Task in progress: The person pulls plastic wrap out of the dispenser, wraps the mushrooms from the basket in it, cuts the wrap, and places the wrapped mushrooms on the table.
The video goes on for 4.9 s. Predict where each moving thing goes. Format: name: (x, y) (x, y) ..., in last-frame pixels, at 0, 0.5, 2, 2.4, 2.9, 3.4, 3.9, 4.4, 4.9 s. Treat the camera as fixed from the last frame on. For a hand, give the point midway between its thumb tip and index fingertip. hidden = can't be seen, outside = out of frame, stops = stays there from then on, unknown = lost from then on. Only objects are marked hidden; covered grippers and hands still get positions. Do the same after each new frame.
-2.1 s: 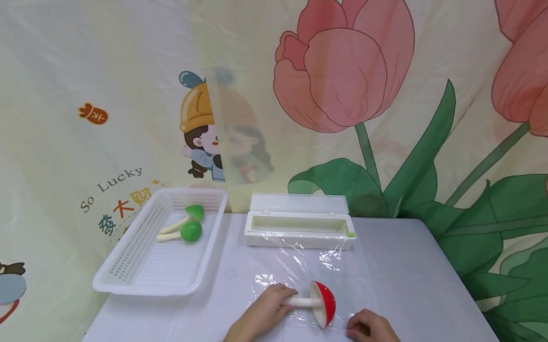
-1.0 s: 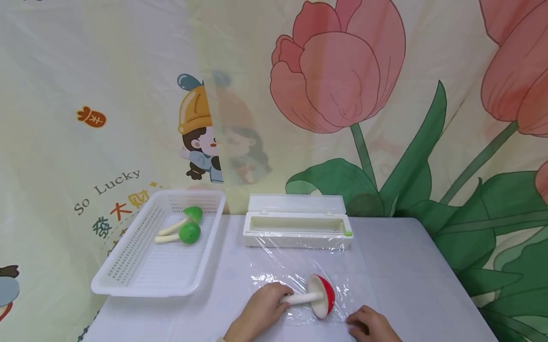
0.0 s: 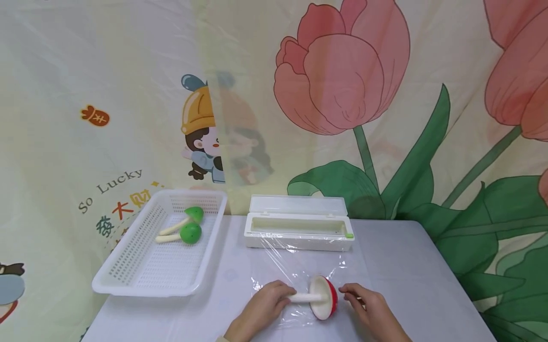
red-capped toy mushroom: (316, 298) (315, 298) (312, 294) (308, 291) (309, 291) (308, 286) (306, 281) stops
clear plastic wrap sheet: (303, 277) (303, 278) (303, 278) (300, 277) (301, 276) (300, 273) (299, 269) stops
left hand: (291, 299) (290, 300) (288, 299) (266, 333) (271, 294) (284, 284) stops
right hand: (340, 298) (336, 300) (321, 293) (310, 291) (310, 289) (319, 274) (314, 283) (308, 281) (311, 278)

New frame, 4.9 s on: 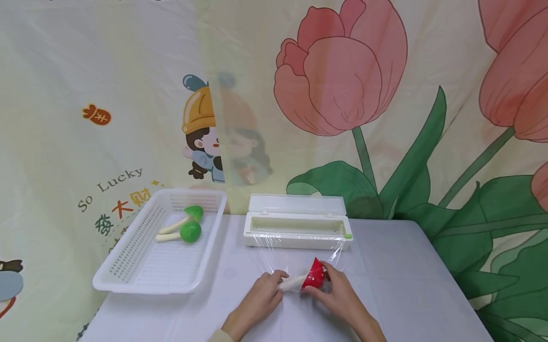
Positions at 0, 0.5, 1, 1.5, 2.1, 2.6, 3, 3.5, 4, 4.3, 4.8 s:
red-capped toy mushroom: (309, 278) (303, 268) (295, 261) (297, 262) (295, 257) (295, 258) (298, 258) (302, 259) (309, 258) stops
clear plastic wrap sheet: (300, 264) (297, 261) (293, 260) (293, 259) (293, 257) (292, 257) (294, 256) (295, 256) (307, 254) (319, 257) (283, 245)
left hand: (282, 287) (283, 279) (282, 276) (277, 277) (280, 271) (278, 268) (278, 267) (283, 258) (303, 255) (308, 251) (324, 243)
right hand: (310, 276) (308, 258) (301, 259) (300, 265) (299, 260) (301, 260) (307, 260) (310, 260) (312, 258) (331, 247) (349, 239)

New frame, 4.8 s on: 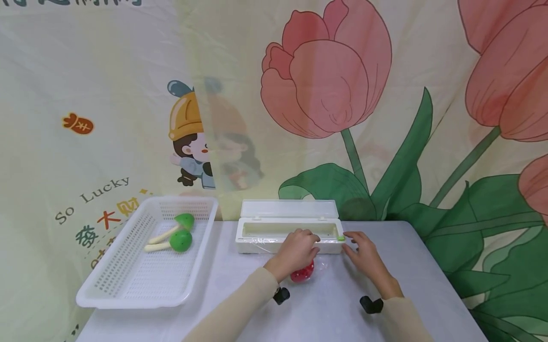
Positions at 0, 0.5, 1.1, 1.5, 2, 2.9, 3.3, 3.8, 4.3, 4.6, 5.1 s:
red-capped toy mushroom: (302, 272) (302, 272) (302, 272) (302, 272) (302, 272) (302, 272) (302, 272) (302, 272) (302, 272) (302, 272) (291, 268)
clear plastic wrap sheet: (313, 266) (313, 266) (313, 266) (313, 266) (313, 266) (313, 266) (313, 266) (313, 266) (313, 266) (313, 266) (289, 265)
small green sliding cutter: (341, 237) (341, 237) (340, 237) (340, 237) (339, 237) hidden hidden hidden hidden (240, 237) (240, 237)
left hand: (317, 246) (333, 237) (336, 238) (334, 238) (332, 239) (304, 240) (277, 239) (243, 240) (239, 237) (258, 253) (273, 276)
right hand: (342, 241) (342, 240) (342, 241) (340, 242) (339, 242) (339, 242) (339, 242) (339, 243) (341, 243) (320, 253) (294, 268)

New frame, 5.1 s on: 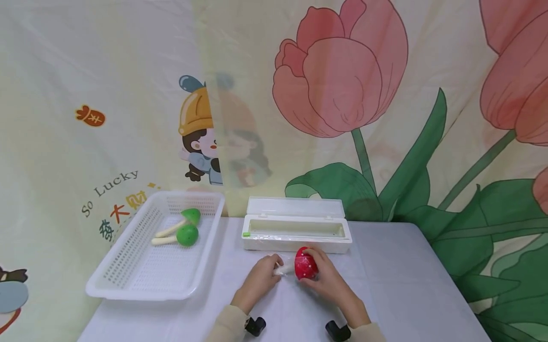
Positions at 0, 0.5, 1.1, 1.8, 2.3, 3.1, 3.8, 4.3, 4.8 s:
red-capped toy mushroom: (301, 265) (304, 277) (308, 300) (305, 304) (299, 289) (296, 291) (298, 301) (301, 290) (297, 285)
clear plastic wrap sheet: (295, 263) (296, 274) (300, 288) (296, 293) (293, 288) (292, 289) (294, 294) (296, 289) (291, 287)
left hand: (279, 274) (281, 292) (284, 319) (279, 318) (272, 301) (264, 300) (270, 300) stops
right hand: (299, 267) (302, 280) (310, 297) (316, 283) (308, 292) (315, 280) (311, 295) (305, 289) (308, 286)

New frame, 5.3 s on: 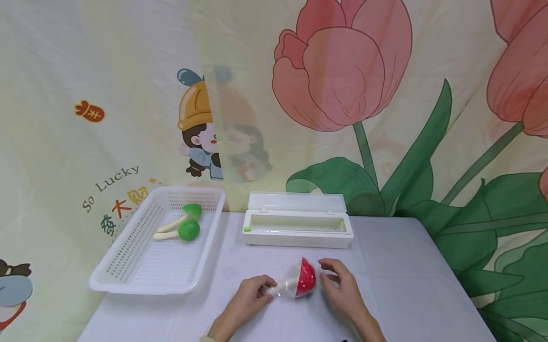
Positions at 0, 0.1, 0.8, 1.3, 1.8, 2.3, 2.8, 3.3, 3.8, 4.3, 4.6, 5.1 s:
red-capped toy mushroom: (300, 280) (301, 284) (323, 279) (336, 277) (344, 272) (353, 267) (356, 263) (361, 258) (371, 251) (378, 244) (383, 238) (387, 234)
clear plastic wrap sheet: (293, 283) (295, 285) (318, 282) (332, 278) (339, 275) (349, 270) (352, 265) (358, 261) (368, 254) (375, 247) (380, 241) (384, 237)
left hand: (273, 294) (275, 295) (297, 294) (309, 290) (316, 287) (327, 284) (331, 283) (338, 277) (348, 272) (358, 266) (363, 260) (359, 260)
right hand: (317, 271) (315, 272) (338, 268) (350, 267) (357, 262) (366, 260) (370, 260) (376, 262) (387, 259) (393, 253) stops

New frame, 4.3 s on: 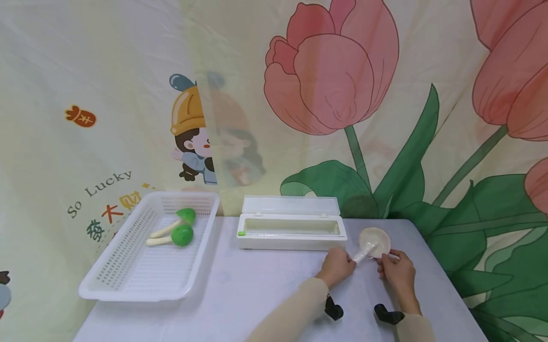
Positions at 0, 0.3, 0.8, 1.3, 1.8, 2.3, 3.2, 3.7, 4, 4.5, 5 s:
red-capped toy mushroom: (371, 246) (375, 240) (379, 236) stops
clear plastic wrap sheet: (367, 249) (372, 243) (376, 239) stops
left hand: (351, 268) (357, 262) (353, 262) (329, 258) (282, 233) (253, 222) (254, 235) (252, 233) (249, 231) (250, 220) (249, 230)
right hand: (387, 255) (389, 254) (385, 251) (353, 238) (334, 233) (329, 234) (331, 228) (330, 228) (330, 228) (333, 222) (336, 231)

